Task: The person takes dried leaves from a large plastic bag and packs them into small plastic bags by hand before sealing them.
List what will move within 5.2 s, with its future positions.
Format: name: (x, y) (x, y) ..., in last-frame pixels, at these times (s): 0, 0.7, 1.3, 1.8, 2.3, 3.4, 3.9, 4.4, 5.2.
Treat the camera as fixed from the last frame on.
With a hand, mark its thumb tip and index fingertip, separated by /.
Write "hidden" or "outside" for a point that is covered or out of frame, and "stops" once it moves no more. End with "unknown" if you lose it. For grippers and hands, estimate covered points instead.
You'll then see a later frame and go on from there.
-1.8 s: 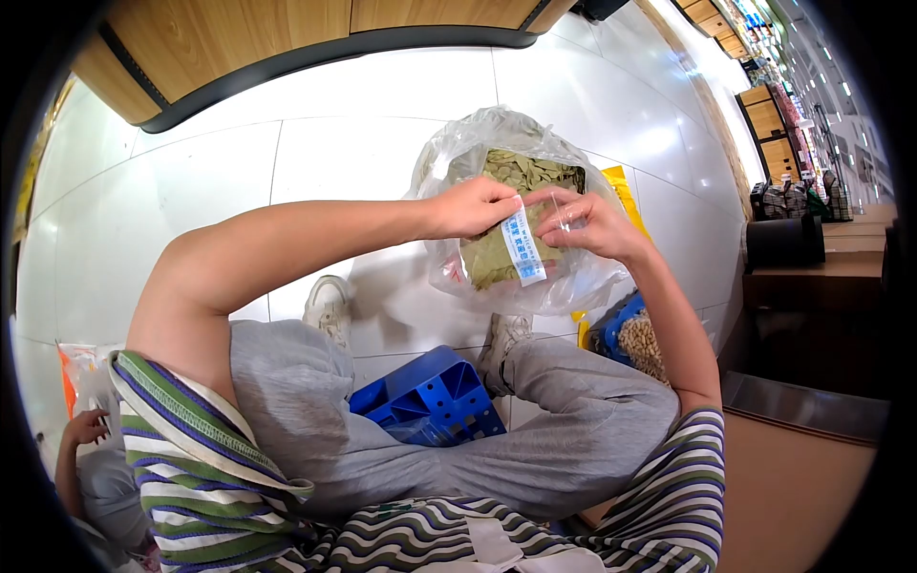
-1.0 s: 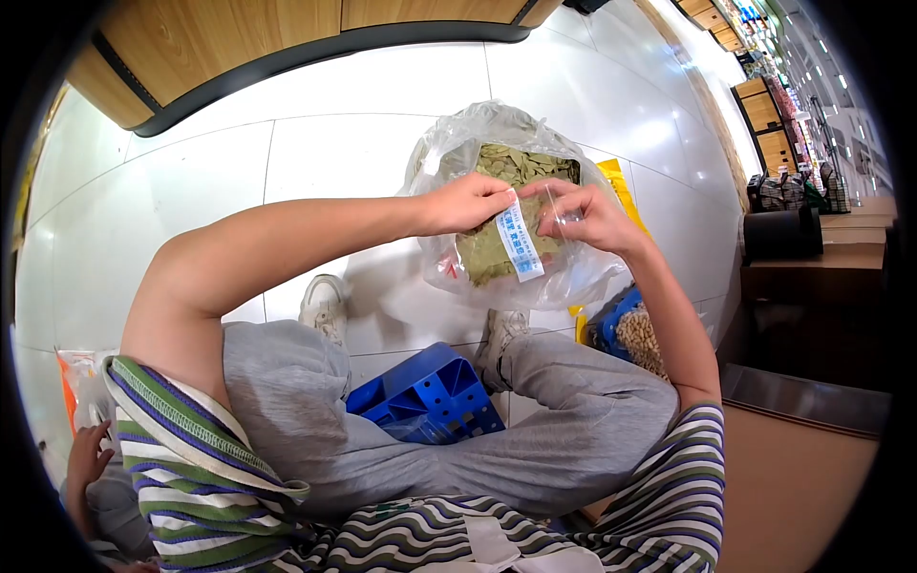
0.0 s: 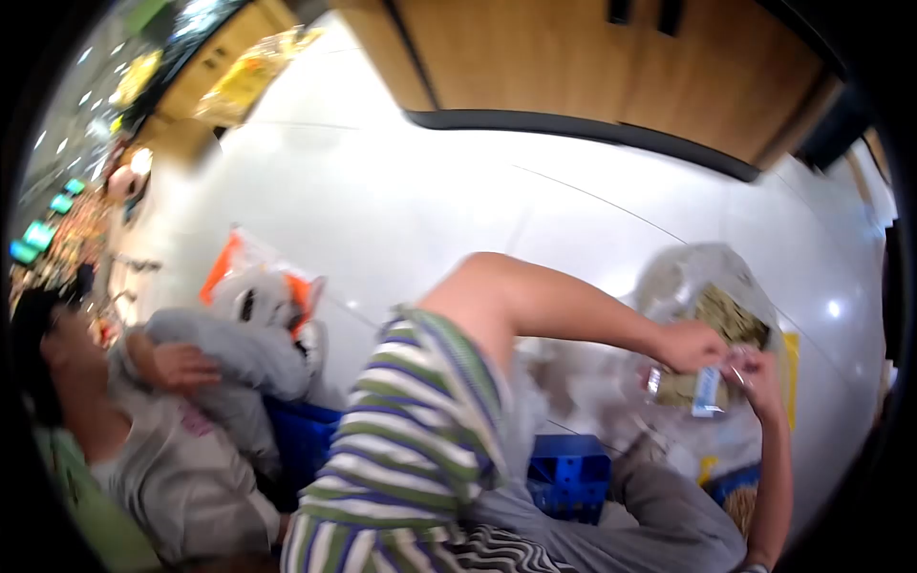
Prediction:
small clear zip bag with label: (691, 387) (677, 373) (683, 361) (737, 345) (708, 318) (695, 331) (734, 361) (730, 376) (732, 368)
small bunch of dried bay leaves: hidden hidden hidden hidden hidden (731, 340) (762, 377) (762, 381) (744, 370)
left hand: (715, 364)/(712, 364) (703, 346)/(695, 344) (712, 328)/(707, 324) (734, 364)/(757, 293) (703, 342)/(724, 293) (687, 356)/(709, 305) (724, 386)/(751, 326) (717, 409)/(744, 342) (721, 396)/(748, 334)
right hand: (723, 375)/(728, 376) (710, 353)/(712, 355) (731, 363)/(725, 356) (763, 338)/(754, 336) (685, 386)/(681, 390) (734, 347)/(735, 343) (769, 388)/(771, 384) (769, 393)/(770, 392) (749, 374)/(748, 369)

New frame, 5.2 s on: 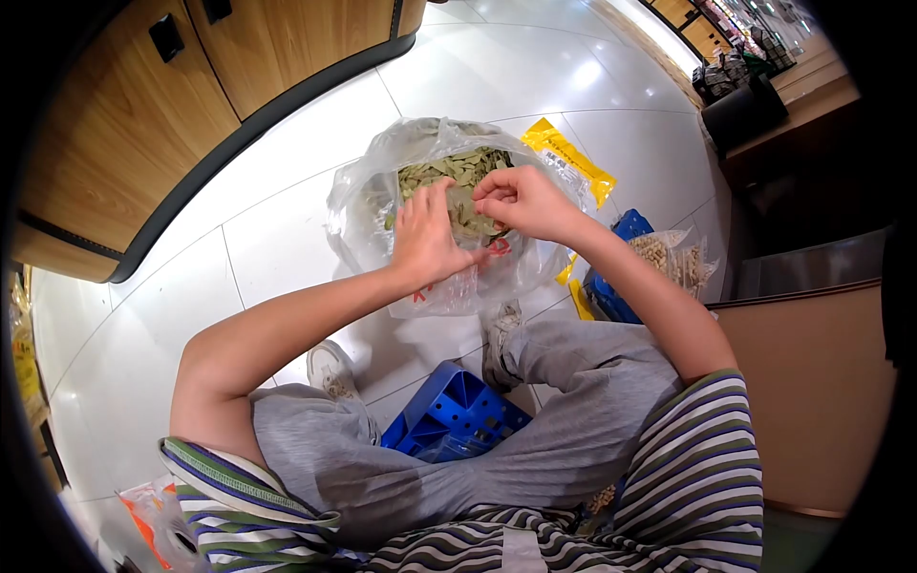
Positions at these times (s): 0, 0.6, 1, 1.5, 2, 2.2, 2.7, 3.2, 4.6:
small clear zip bag with label: (463, 221) (461, 224) (457, 222) (462, 214) (461, 215) (456, 219) (463, 221) (461, 224) (397, 225)
small bunch of dried bay leaves: (471, 212) (463, 219) (459, 226) hidden hidden hidden hidden hidden hidden
left hand: (479, 250)/(448, 180) (484, 251)/(456, 174) (480, 256)/(456, 172) (483, 257)/(465, 174) (484, 257)/(461, 173) (477, 249)/(449, 168) (480, 254)/(457, 171) (475, 264)/(464, 184) (412, 254)/(384, 193)
right hand: (479, 211)/(477, 206) (476, 219)/(484, 229) (472, 240)/(495, 256) (464, 248)/(466, 247) (470, 243)/(472, 248) (482, 218)/(467, 217) (490, 219)/(479, 216) (458, 261)/(471, 267) (469, 203)/(476, 198)

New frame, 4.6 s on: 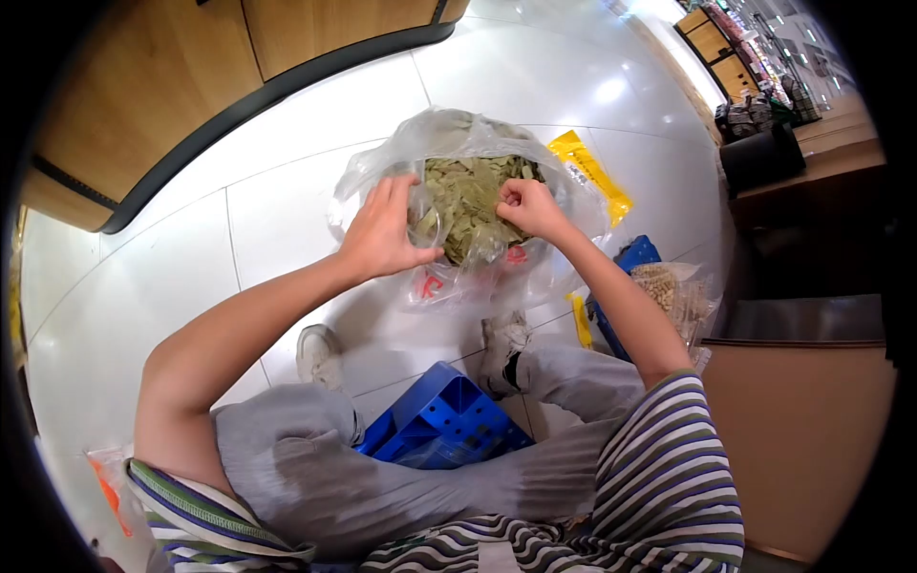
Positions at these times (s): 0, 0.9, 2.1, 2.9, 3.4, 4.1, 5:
small clear zip bag with label: (424, 218) (481, 230) (479, 229) (476, 221) (483, 226) stops
bunch of large dried bay leaves: (484, 203) (534, 249) (517, 212) (501, 165) (506, 164) (502, 175) (498, 187)
left hand: (435, 251)/(416, 182) (481, 260)/(481, 189) (493, 242)/(477, 170) (494, 217)/(472, 151) (498, 220)/(477, 153) (501, 220)/(479, 152) (503, 222)/(489, 152)
right hand: (498, 207)/(504, 202) (539, 249)/(548, 247) (522, 216)/(537, 218) (511, 168)/(531, 171) (516, 165)/(527, 167) (507, 168)/(511, 169) (507, 194)/(511, 188)

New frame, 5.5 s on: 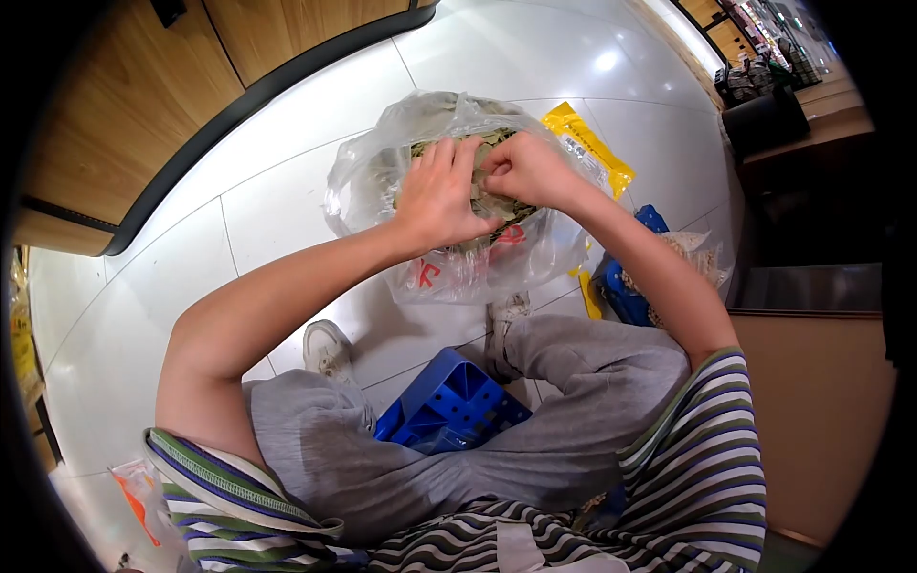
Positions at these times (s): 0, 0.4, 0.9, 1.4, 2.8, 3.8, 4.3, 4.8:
small clear zip bag with label: (479, 203) (476, 219) (457, 292) (480, 314) (481, 319) (525, 249) (499, 232) (504, 222)
bunch of large dried bay leaves: (484, 180) (490, 197) (489, 211) (504, 206) (529, 222) (504, 178) (484, 143) (529, 81)
left hand: (494, 219)/(478, 140) (506, 221)/(480, 152) (439, 283)/(454, 256) (466, 327)/(471, 297) (488, 328)/(485, 320) (504, 218)/(552, 244) (469, 209)/(516, 249) (541, 288)/(535, 287)
right hand: (489, 181)/(492, 172) (509, 188)/(509, 178) (506, 204)/(511, 201) (519, 201)/(521, 203) (549, 218)/(545, 221) (520, 186)/(512, 187) (505, 146)/(496, 146) (551, 91)/(540, 97)

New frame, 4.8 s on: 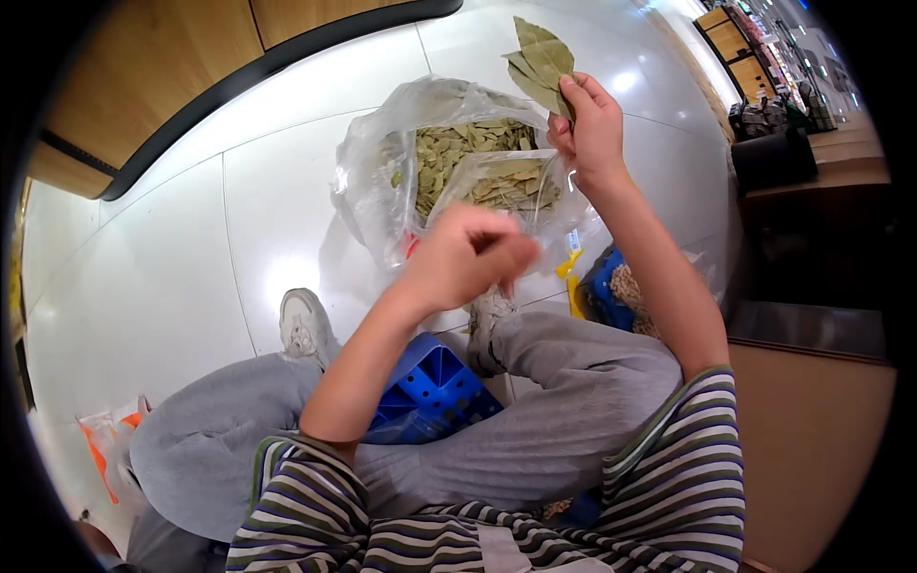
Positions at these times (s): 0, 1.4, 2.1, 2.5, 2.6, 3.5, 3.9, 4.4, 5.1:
small clear zip bag with label: (499, 193) (494, 211) (481, 212) (482, 234) (484, 237) (484, 252) (478, 266) (471, 277) (478, 251)
bunch of large dried bay leaves: (542, 66) (553, 123) (552, 186) (516, 215) (518, 220) (483, 248) (476, 255) hidden hidden
left hand: (529, 251)/(522, 263) (503, 297)/(480, 114) (486, 297)/(500, 172) (488, 315)/(513, 191) (489, 317)/(508, 192) (478, 328)/(511, 204) (469, 343)/(508, 237) (470, 350)/(499, 263) (456, 321)/(496, 218)
right hand: (562, 78)/(551, 83) (596, 132)/(580, 101) (627, 194)/(606, 168) (588, 223)/(569, 205) (594, 227)/(572, 208) (528, 261)/(533, 240) (511, 263)/(514, 255) (492, 271)/(486, 265) (523, 228)/(523, 212)

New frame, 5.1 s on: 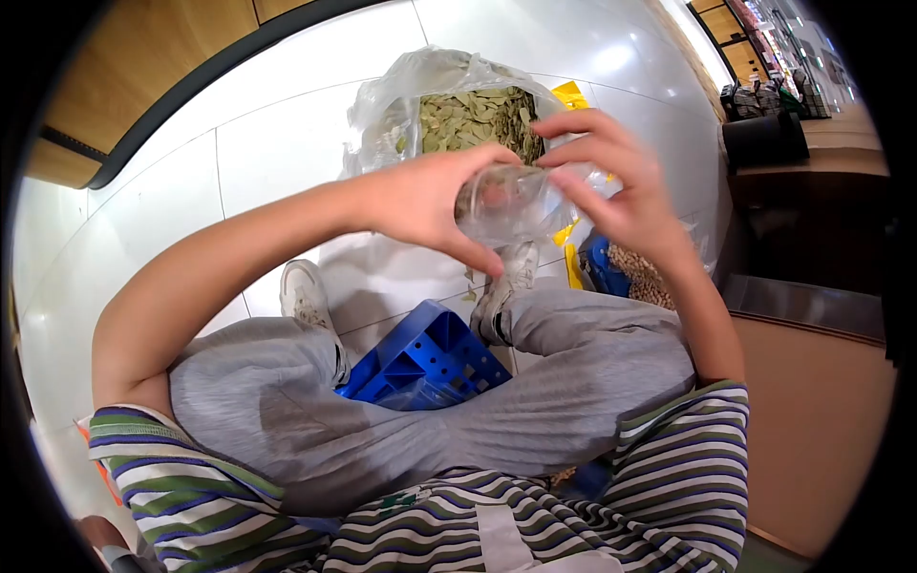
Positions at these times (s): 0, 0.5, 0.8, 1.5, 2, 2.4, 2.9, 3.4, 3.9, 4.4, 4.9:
small clear zip bag with label: (504, 205) (457, 209) (434, 194) (451, 209) (454, 246) (451, 242) (467, 233) (510, 257) (508, 259) (505, 253) (498, 250)
small dried leaf pieces: hidden hidden (469, 270) (469, 270) (469, 270) (471, 268) (538, 232) (694, 306) (653, 278) hidden hidden
left hand: (485, 273)/(519, 175) (449, 270)/(471, 182) (431, 246)/(446, 167) (451, 259)/(467, 187) (445, 297)/(464, 222) (443, 293)/(463, 219) (449, 292)/(481, 211) (501, 325)/(549, 215) (501, 325)/(543, 218) (504, 314)/(537, 212) (493, 311)/(527, 211)
right hand: (553, 181)/(552, 166) (477, 288)/(486, 278) (468, 299)/(479, 291) (467, 295)/(472, 293) (466, 292)/(470, 293) (465, 274)/(470, 275) (526, 241)/(522, 211) (558, 264)/(557, 259) (537, 308)/(537, 275) (525, 298)/(536, 256) (517, 289)/(525, 253)

